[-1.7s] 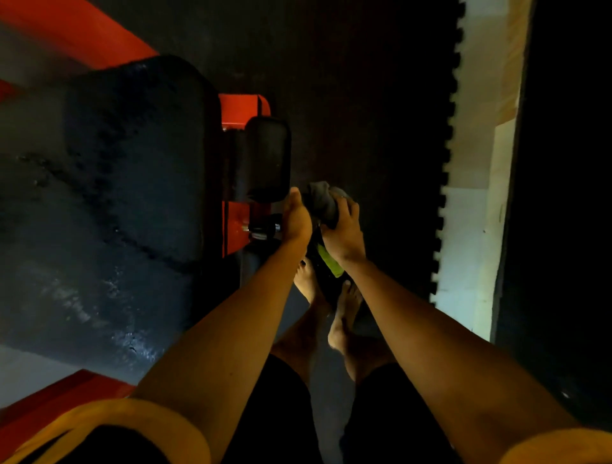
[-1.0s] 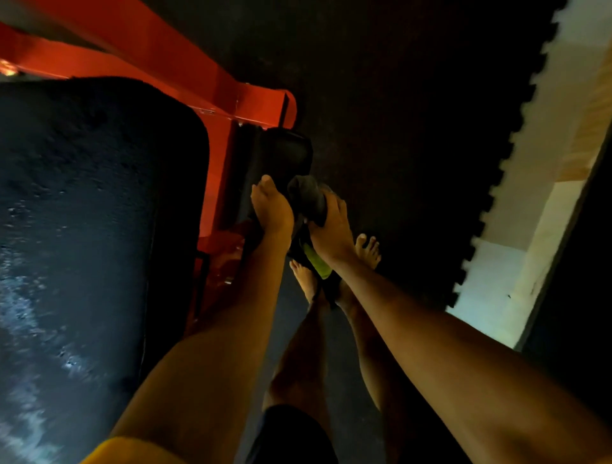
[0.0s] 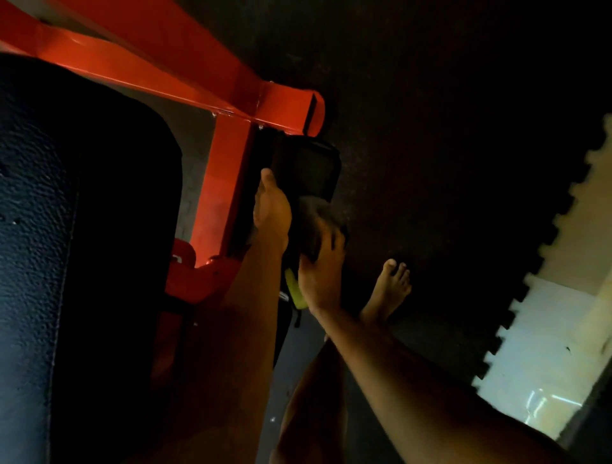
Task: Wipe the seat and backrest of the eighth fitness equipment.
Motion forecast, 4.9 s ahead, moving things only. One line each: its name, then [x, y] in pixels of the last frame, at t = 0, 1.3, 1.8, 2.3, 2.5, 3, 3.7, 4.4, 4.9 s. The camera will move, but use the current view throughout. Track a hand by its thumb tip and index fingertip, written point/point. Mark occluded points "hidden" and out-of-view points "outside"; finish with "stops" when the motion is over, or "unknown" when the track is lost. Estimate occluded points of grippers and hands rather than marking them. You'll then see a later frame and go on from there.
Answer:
gray and yellow cleaning cloth: [315, 234] [319, 235] [317, 235] [322, 188] [315, 245] [318, 216] [322, 228] [324, 215] [329, 167]
left hand: [265, 163]/[268, 179] [276, 163]/[266, 175] [260, 154]/[273, 175] [278, 172]/[284, 182] [264, 166]/[270, 179] [266, 168]/[280, 184] [269, 163]/[278, 176] [277, 178]/[281, 187] [289, 187]/[275, 185]
right hand: [295, 239]/[316, 217] [293, 241]/[313, 215] [282, 246]/[298, 219] [291, 208]/[314, 175] [287, 256]/[301, 230] [283, 234]/[298, 211] [282, 245]/[298, 226] [293, 230]/[308, 206] [321, 160]/[337, 136]

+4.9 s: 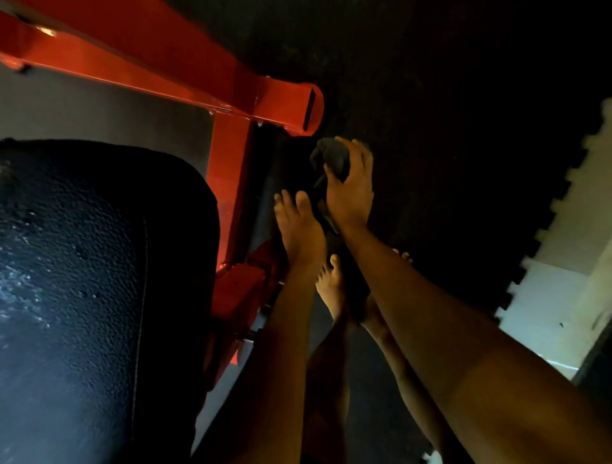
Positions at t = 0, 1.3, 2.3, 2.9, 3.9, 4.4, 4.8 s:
gray and yellow cleaning cloth: [335, 170] [332, 185] [326, 230] [329, 212] [356, 388] outside hidden
left hand: [297, 193]/[282, 189] [293, 193]/[278, 185] [267, 171]/[281, 181] [293, 204]/[283, 195] [334, 400]/[302, 312] unknown
right hand: [327, 164]/[342, 139] [317, 189]/[327, 158] [294, 248]/[301, 221] [305, 225]/[313, 201] outside/[394, 403] outside unknown

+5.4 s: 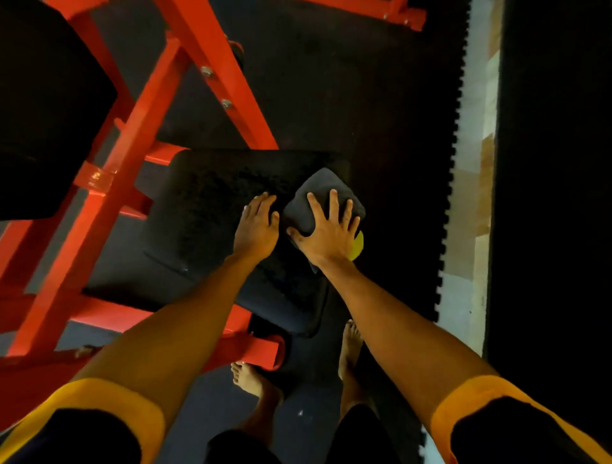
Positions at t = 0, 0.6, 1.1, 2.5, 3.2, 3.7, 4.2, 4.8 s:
gray and yellow cleaning cloth: [325, 210] [340, 177] [330, 172] [330, 167] [328, 166] [338, 198] [331, 202] [322, 252]
left hand: [273, 213]/[271, 196] [297, 188]/[290, 167] [296, 187]/[289, 167] [297, 188]/[288, 166] [293, 189]/[287, 167] [293, 189]/[290, 166] [288, 208]/[284, 184] [274, 243]/[275, 216]
right hand: [289, 231]/[312, 196] [335, 159]/[355, 161] [307, 165]/[322, 151] [312, 145]/[326, 146] [305, 175]/[323, 159] [323, 195]/[354, 186] [319, 189]/[349, 180] [309, 236]/[341, 230]

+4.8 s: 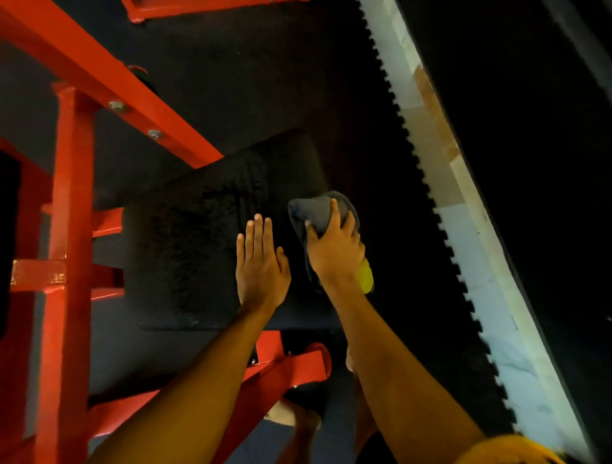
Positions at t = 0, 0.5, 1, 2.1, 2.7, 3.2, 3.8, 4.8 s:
gray and yellow cleaning cloth: [328, 235] [342, 281] [351, 309] [324, 249] [308, 223] [307, 219] [291, 188] [257, 159]
left hand: [275, 249]/[263, 222] [271, 270]/[262, 241] [273, 273]/[262, 243] [262, 268]/[257, 240] [252, 254]/[247, 229] [248, 228]/[239, 202] [245, 213]/[222, 195] [235, 215]/[205, 204]
right hand: [308, 226]/[336, 205] [321, 279]/[352, 264] [346, 302]/[374, 303] [289, 246]/[304, 217] [281, 231]/[279, 197] [283, 233]/[276, 199] [274, 206]/[259, 176] [225, 170]/[223, 151]

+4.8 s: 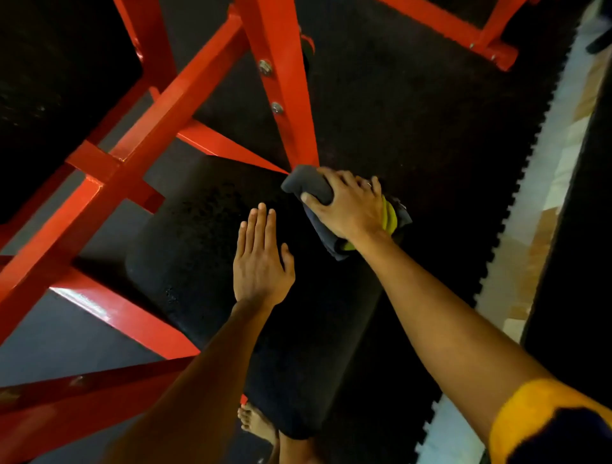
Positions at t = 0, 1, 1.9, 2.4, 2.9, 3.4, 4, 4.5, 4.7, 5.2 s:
gray and yellow cleaning cloth: [342, 209] [301, 184] [297, 211] [280, 204] [240, 181] [215, 178] [207, 184] [219, 175] [201, 177] [239, 196]
left hand: [281, 244]/[266, 213] [272, 241]/[247, 213] [250, 245]/[220, 227] [213, 239]/[186, 224] [210, 235]/[179, 219] [208, 235]/[178, 219] [205, 235]/[171, 225] stops
right hand: [306, 198]/[320, 176] [262, 169]/[275, 161] [294, 249]/[275, 213] [271, 237]/[254, 202] [214, 202]/[209, 166] [187, 188]/[186, 155] [189, 210]/[169, 189] [205, 201]/[197, 174] [167, 187]/[169, 167] [233, 230]/[220, 202]

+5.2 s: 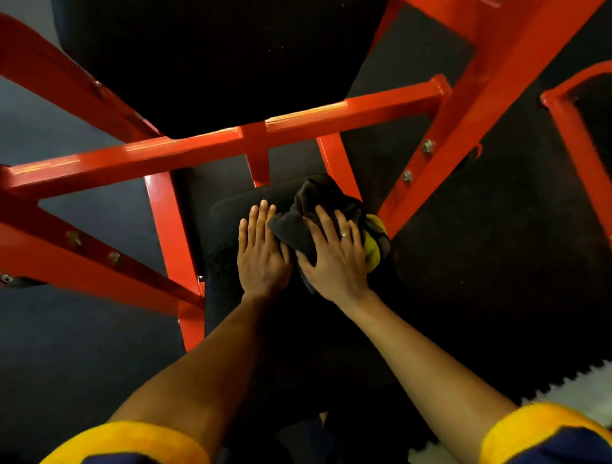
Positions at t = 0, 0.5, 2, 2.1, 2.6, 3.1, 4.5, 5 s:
gray and yellow cleaning cloth: [327, 230] [302, 224] [241, 199] [225, 216] [235, 211] [249, 209] [244, 224] [277, 224]
left hand: [279, 236]/[265, 209] [248, 261]/[220, 240] [235, 270]/[203, 259] [236, 272]/[204, 261] [235, 271]/[206, 259] [233, 295]/[202, 285] [232, 301]/[200, 295] [237, 306]/[204, 299]
right hand: [301, 251]/[309, 221] [271, 247]/[272, 208] [203, 216]/[211, 184] [182, 240]/[196, 209] [200, 233]/[206, 197] [219, 232]/[218, 192] [227, 251]/[216, 214] [252, 245]/[251, 205]

